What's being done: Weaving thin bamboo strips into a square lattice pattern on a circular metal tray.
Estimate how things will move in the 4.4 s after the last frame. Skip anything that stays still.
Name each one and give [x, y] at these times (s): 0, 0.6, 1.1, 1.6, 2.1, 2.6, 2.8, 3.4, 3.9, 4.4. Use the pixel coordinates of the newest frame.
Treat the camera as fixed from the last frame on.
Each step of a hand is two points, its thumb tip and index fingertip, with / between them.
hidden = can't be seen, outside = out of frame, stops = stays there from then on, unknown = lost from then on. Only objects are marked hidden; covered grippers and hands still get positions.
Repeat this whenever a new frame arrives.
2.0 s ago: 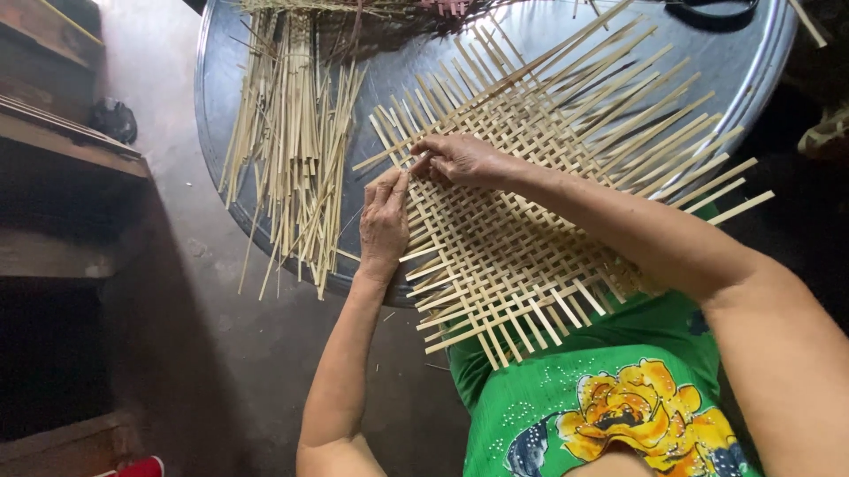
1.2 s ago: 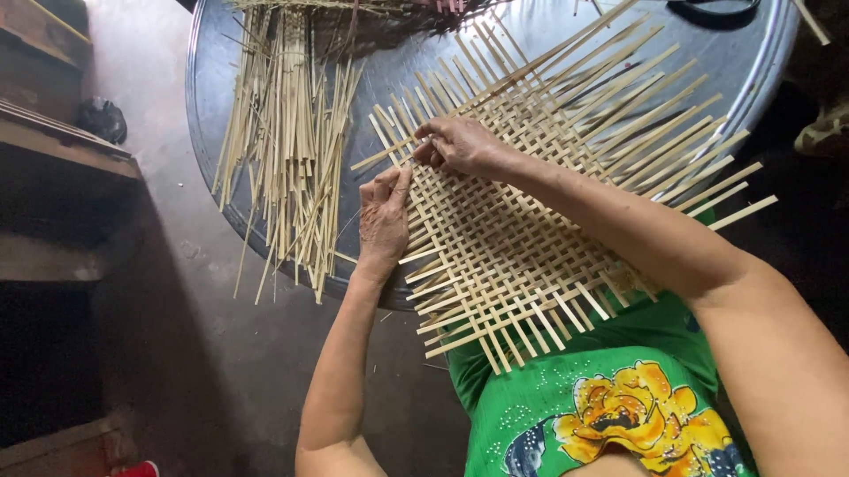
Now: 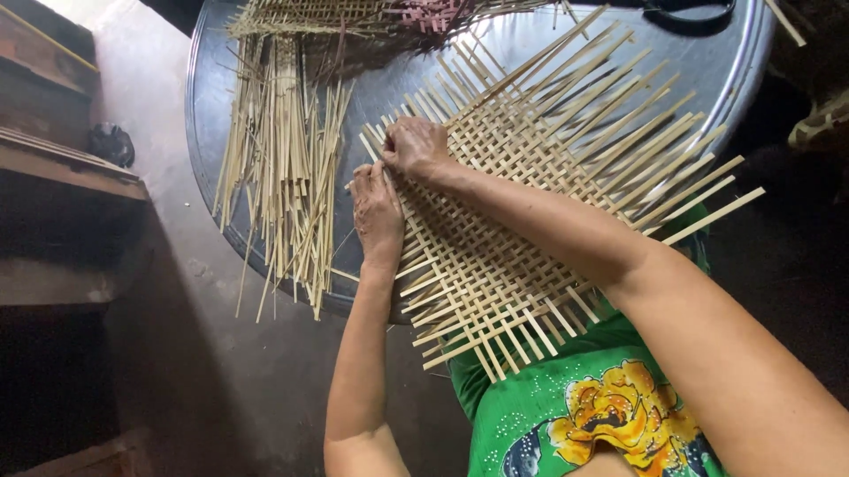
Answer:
left hand: [388, 181]/[380, 159] [388, 191]/[377, 159] [471, 120]/[466, 110] [426, 107]/[432, 106] [427, 101]/[429, 102] [429, 104]/[429, 106] [431, 106]/[431, 112] [436, 129]/[429, 105] [444, 123]/[442, 117] [445, 124]/[442, 117]
right hand: [384, 155]/[398, 155] [379, 139]/[380, 130] [497, 128]/[499, 136] [449, 97]/[447, 105] [428, 86]/[444, 91] [437, 97]/[444, 100] [439, 101]/[445, 93] [464, 91]/[464, 92] [454, 105]/[460, 108] [455, 100]/[458, 99]

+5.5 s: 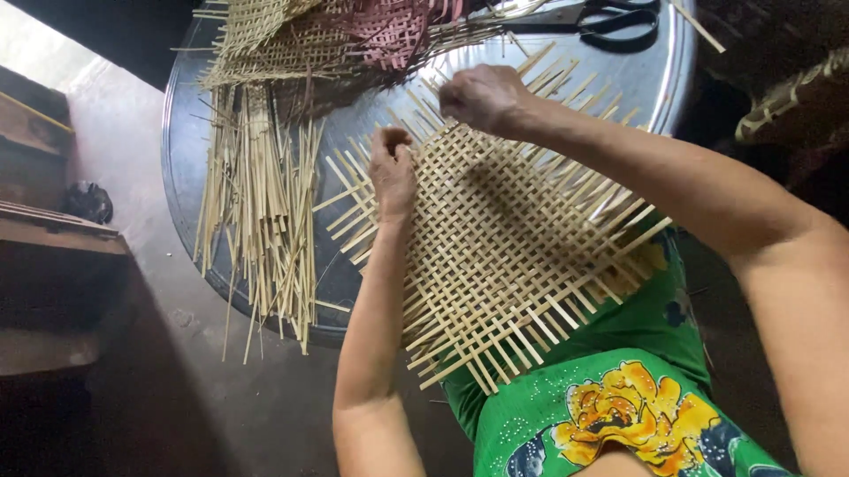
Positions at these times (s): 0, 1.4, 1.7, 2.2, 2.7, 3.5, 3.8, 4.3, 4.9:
left hand: [396, 150]/[407, 133] [415, 120]/[414, 126] [424, 128]/[422, 133] [431, 141]/[422, 132] [453, 129]/[457, 110] [442, 109]/[444, 113] [430, 111]/[428, 115] [454, 131]/[448, 129] [482, 126]/[478, 104]
right hand: [443, 109]/[451, 113] [413, 122]/[418, 119] [428, 121]/[423, 111] [451, 124]/[454, 121] [477, 117]/[478, 121] [439, 97]/[447, 108] [435, 106]/[440, 105] [451, 104]/[455, 102] [499, 105]/[497, 110]

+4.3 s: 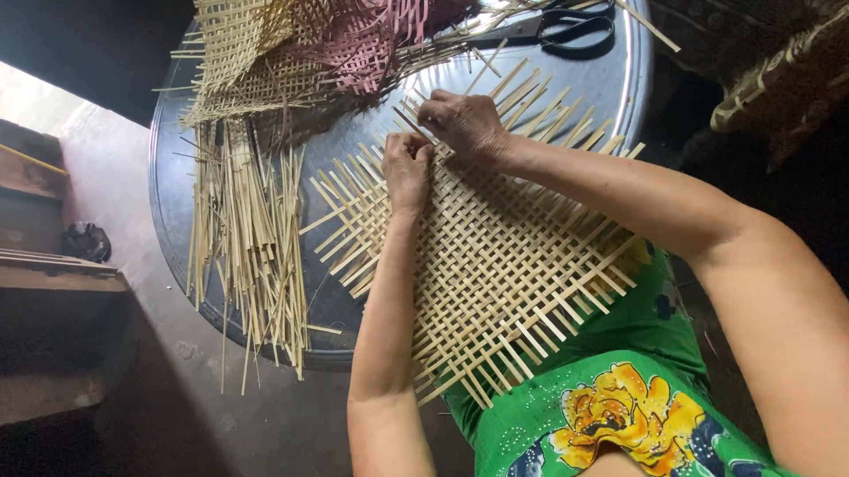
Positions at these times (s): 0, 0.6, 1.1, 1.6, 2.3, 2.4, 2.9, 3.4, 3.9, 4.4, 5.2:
left hand: [431, 148]/[424, 146] [458, 141]/[451, 119] [430, 116]/[433, 124] [433, 114]/[436, 121] [426, 121]/[425, 123] [434, 128]/[430, 127] [447, 137]/[435, 138] [409, 198]/[383, 181] [401, 196]/[388, 175] [359, 199]/[346, 183] [361, 221]/[367, 205]
right hand: [424, 122]/[428, 119] [472, 119]/[470, 124] [441, 114]/[433, 122] [427, 122]/[425, 124] [427, 121]/[427, 106] [424, 121]/[432, 114] [450, 115]/[455, 116] [429, 149]/[432, 138] [432, 155]/[417, 146] [440, 146]/[413, 147] [398, 188]/[390, 175]

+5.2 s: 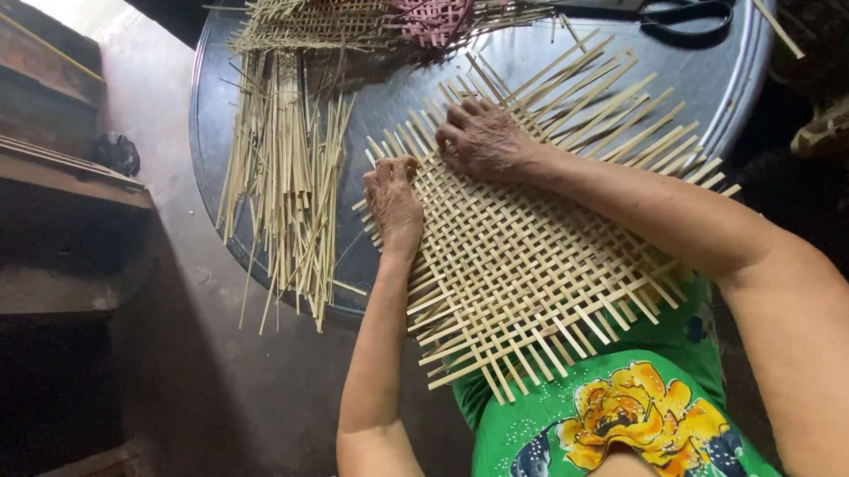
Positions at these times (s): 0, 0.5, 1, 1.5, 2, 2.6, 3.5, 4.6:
long thin bamboo strip: [471, 135] [468, 135] [469, 131] [474, 119] [479, 118] [475, 125] [469, 129] [476, 122]
left hand: [404, 187]/[415, 171] [405, 188]/[414, 169] [380, 187]/[398, 178] [398, 181]/[407, 165] [400, 176]/[406, 165] [404, 178]/[408, 162] [343, 195]/[345, 185] [395, 185]/[393, 173]
right hand: [449, 158]/[444, 142] [451, 160]/[445, 145] [442, 167]/[442, 163] [430, 168]/[424, 163] [429, 163]/[428, 162] [496, 107]/[488, 101] [513, 128]/[486, 105] [411, 176]/[409, 173]

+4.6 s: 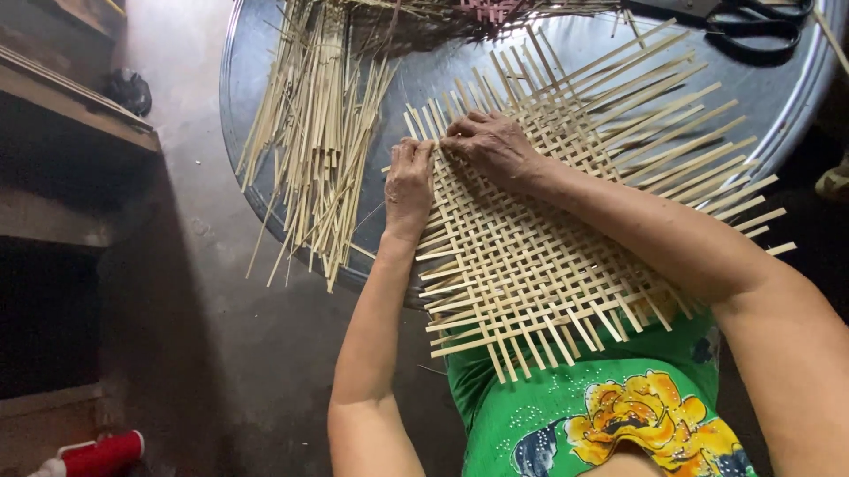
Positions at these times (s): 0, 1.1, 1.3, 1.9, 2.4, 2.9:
woven bamboo lattice: [535, 219] [534, 219] [534, 219] [534, 219] [523, 219] [510, 234]
thin bamboo strip: hidden [316, 103] [303, 108] [407, 126] [647, 211] [729, 260]
left hand: [431, 156]/[432, 143] [329, 172]/[323, 170] [319, 183]/[315, 184] [476, 268]/[479, 262] [443, 161]/[426, 143] [394, 173]/[385, 163]
right hand: [450, 148]/[448, 145] [462, 148]/[455, 141] [462, 148]/[455, 141] [418, 168]/[408, 196] [696, 254]/[641, 258] [731, 281]/[681, 264]

